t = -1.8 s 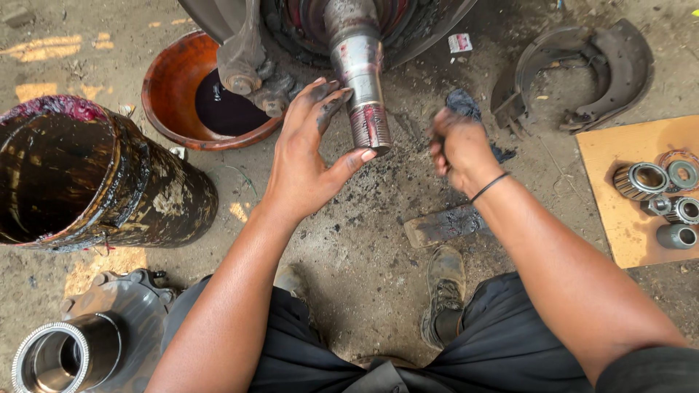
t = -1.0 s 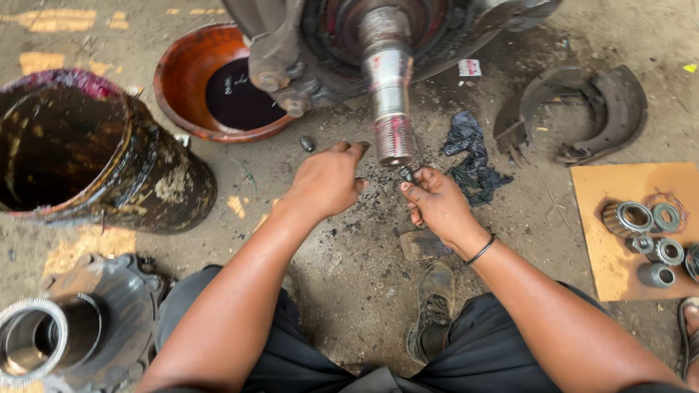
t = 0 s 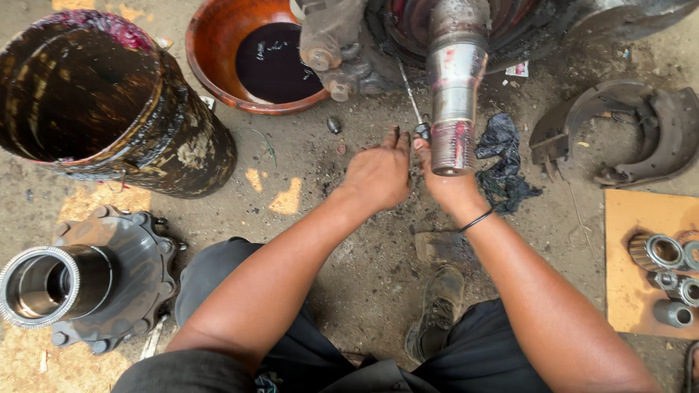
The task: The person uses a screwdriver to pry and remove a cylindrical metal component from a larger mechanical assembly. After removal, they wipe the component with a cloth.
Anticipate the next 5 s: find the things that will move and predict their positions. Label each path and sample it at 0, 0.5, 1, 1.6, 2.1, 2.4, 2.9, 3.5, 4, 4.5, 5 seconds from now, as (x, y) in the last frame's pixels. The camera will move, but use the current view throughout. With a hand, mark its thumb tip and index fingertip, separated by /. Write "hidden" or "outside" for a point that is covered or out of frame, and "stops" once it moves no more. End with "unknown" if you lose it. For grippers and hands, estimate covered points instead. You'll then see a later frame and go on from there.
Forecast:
black-handled screwdriver: (419, 120) (415, 124) (419, 110) (503, 117) (484, 115) (483, 118) (475, 117) (447, 142) (441, 161) (427, 155) (434, 165)
left hand: (395, 177)/(399, 128) (400, 170)/(397, 111) (398, 171)/(411, 116) (427, 176)/(420, 145) (421, 174)/(419, 142) (421, 174)/(415, 147) (422, 181)/(417, 152) (421, 177)/(419, 150) (389, 162)/(394, 98) (386, 132)/(375, 115) (369, 127)/(373, 125)
right hand: (416, 145)/(418, 141) (420, 149)/(430, 139) (429, 150)/(431, 143) (490, 135)/(491, 145) (476, 129)/(473, 139) (473, 133)/(475, 144) (468, 125)/(465, 138) (443, 156)/(448, 156) (441, 174)/(447, 166) (436, 177)/(441, 166) (437, 182)/(448, 171)

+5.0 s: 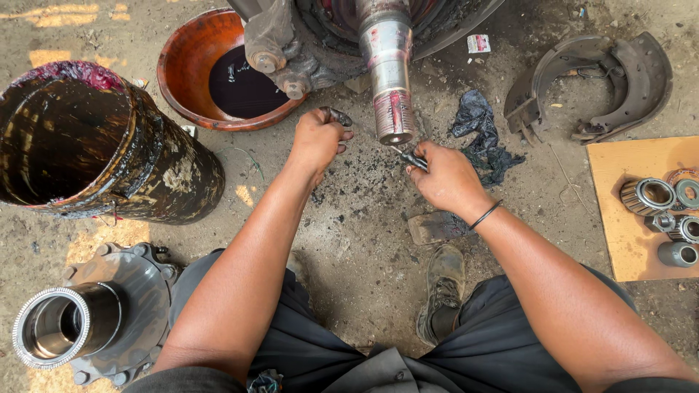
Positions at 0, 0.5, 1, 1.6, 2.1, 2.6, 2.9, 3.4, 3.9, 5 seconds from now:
black-handled screwdriver: (404, 155) (406, 151) (423, 129) (370, 67) (361, 82) (363, 82) (373, 68) (458, 74) (429, 113) (461, 39)
left hand: (339, 128)/(343, 125) (352, 132)/(335, 136) (349, 141)/(342, 115) (364, 135)/(344, 100) (367, 135)/(347, 74) (351, 149)/(355, 83) (373, 151)/(384, 95) (393, 155)/(391, 104) (386, 156)/(384, 103) (372, 115)/(356, 86)
right hand: (409, 171)/(419, 159) (414, 167)/(424, 155) (417, 144)/(425, 122) (401, 114)/(402, 99) (376, 116)/(374, 98) (384, 104)/(380, 87) (399, 125)/(406, 111) (462, 90)/(466, 68) (428, 118)/(427, 110) (454, 54)/(463, 72)

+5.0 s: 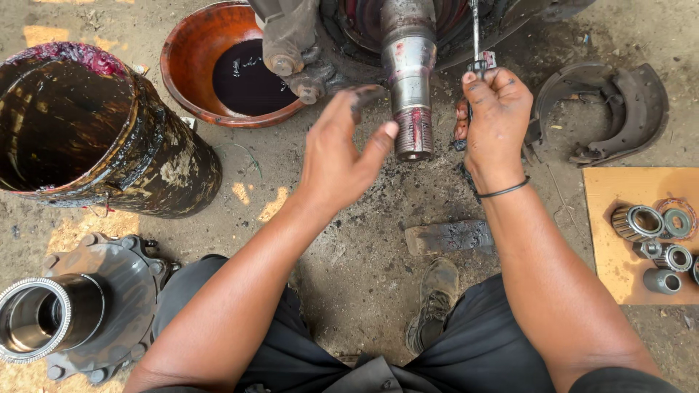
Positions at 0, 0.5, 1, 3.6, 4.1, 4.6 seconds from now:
black-handled screwdriver: (477, 60) (477, 51) (512, 17) hidden hidden hidden
left hand: (389, 128)/(374, 98) (409, 163)/(383, 106) (413, 163)/(388, 117) (419, 166)/(392, 116) (423, 167)/(393, 110) (378, 127)/(370, 97)
right hand: (469, 74)/(476, 92) (469, 81)/(494, 61) (516, 43)/(531, 25) unknown

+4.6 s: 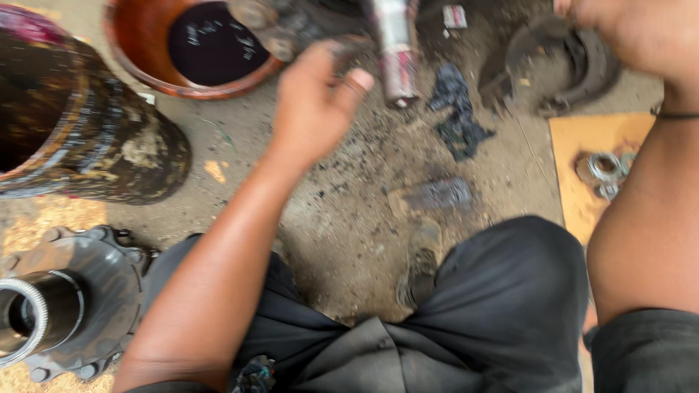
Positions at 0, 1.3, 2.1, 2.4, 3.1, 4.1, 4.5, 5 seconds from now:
dark blue cloth: hidden (534, 384) (591, 232) (439, 136) (369, 151) (399, 135) (407, 153) (564, 301)
grey rag with red and orange pattern: (255, 374) (255, 374) (255, 374) (255, 374) (255, 374) (255, 374) (255, 374) outside
left hand: (369, 76)/(358, 46) (400, 181)/(400, 160) (404, 180)/(386, 152) (378, 130)/(382, 134) (365, 113)/(389, 128) (380, 147)/(368, 147) (382, 152)/(367, 130) outside

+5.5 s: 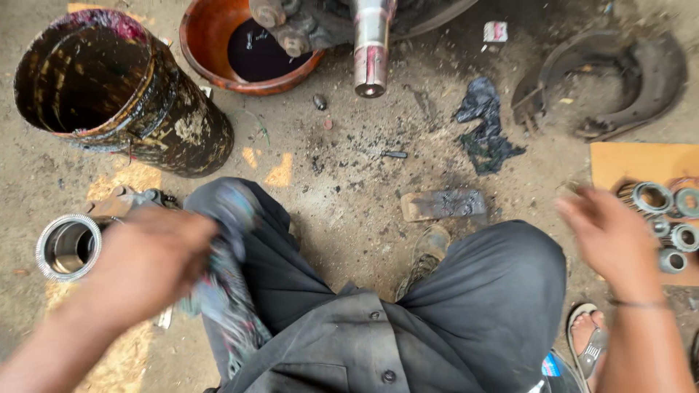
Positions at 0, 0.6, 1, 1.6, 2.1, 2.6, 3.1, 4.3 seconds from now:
grey rag with red and orange pattern: (226, 278) (120, 164) (311, 214) (437, 152) (404, 161) (388, 160) (436, 143) (381, 169)
left hand: (208, 259)/(208, 248) (151, 121)/(140, 84) (295, 155)/(320, 156) (401, 141)/(436, 154) (398, 139)/(422, 152) (416, 181)/(418, 153) (421, 201)/(425, 147) (372, 103)/(407, 125)
right hand: (557, 213)/(572, 203) (237, 292)/(256, 290) (334, 216)/(319, 164) (463, 114)/(451, 116) (403, 140)/(411, 143) (392, 154)/(405, 139) (443, 117)/(435, 117) (379, 166)/(392, 163)

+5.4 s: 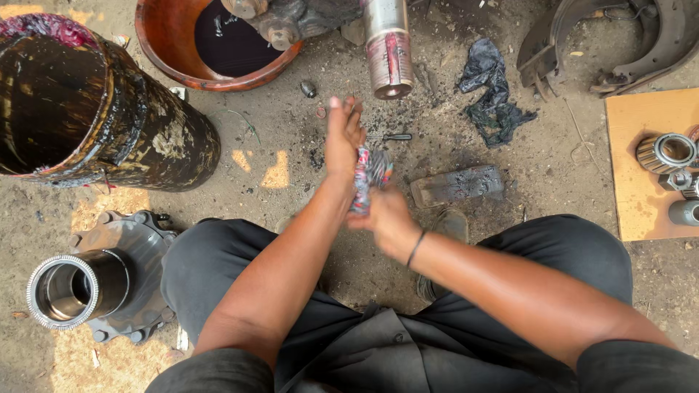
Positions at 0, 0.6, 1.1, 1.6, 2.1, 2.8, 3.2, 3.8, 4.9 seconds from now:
grey rag with red and orange pattern: (369, 178) (385, 147) (352, 137) (401, 131) (386, 169) (381, 150) (371, 148) (417, 114) (363, 132)
left hand: (338, 99)/(357, 92) (381, 119)/(393, 123) (339, 104)/(366, 111) (433, 173)/(408, 161) (395, 196)/(397, 161) (391, 149)/(387, 129) (363, 114)/(379, 119) (428, 168)/(420, 136) (374, 136)/(370, 133)
right hand: (375, 186)/(369, 179) (379, 151)/(375, 143) (364, 166)/(371, 122) (410, 104)/(411, 113) (389, 130)/(394, 126) (394, 139)/(382, 150) (368, 161)/(374, 105) (430, 111)/(418, 111) (358, 148)/(376, 115)

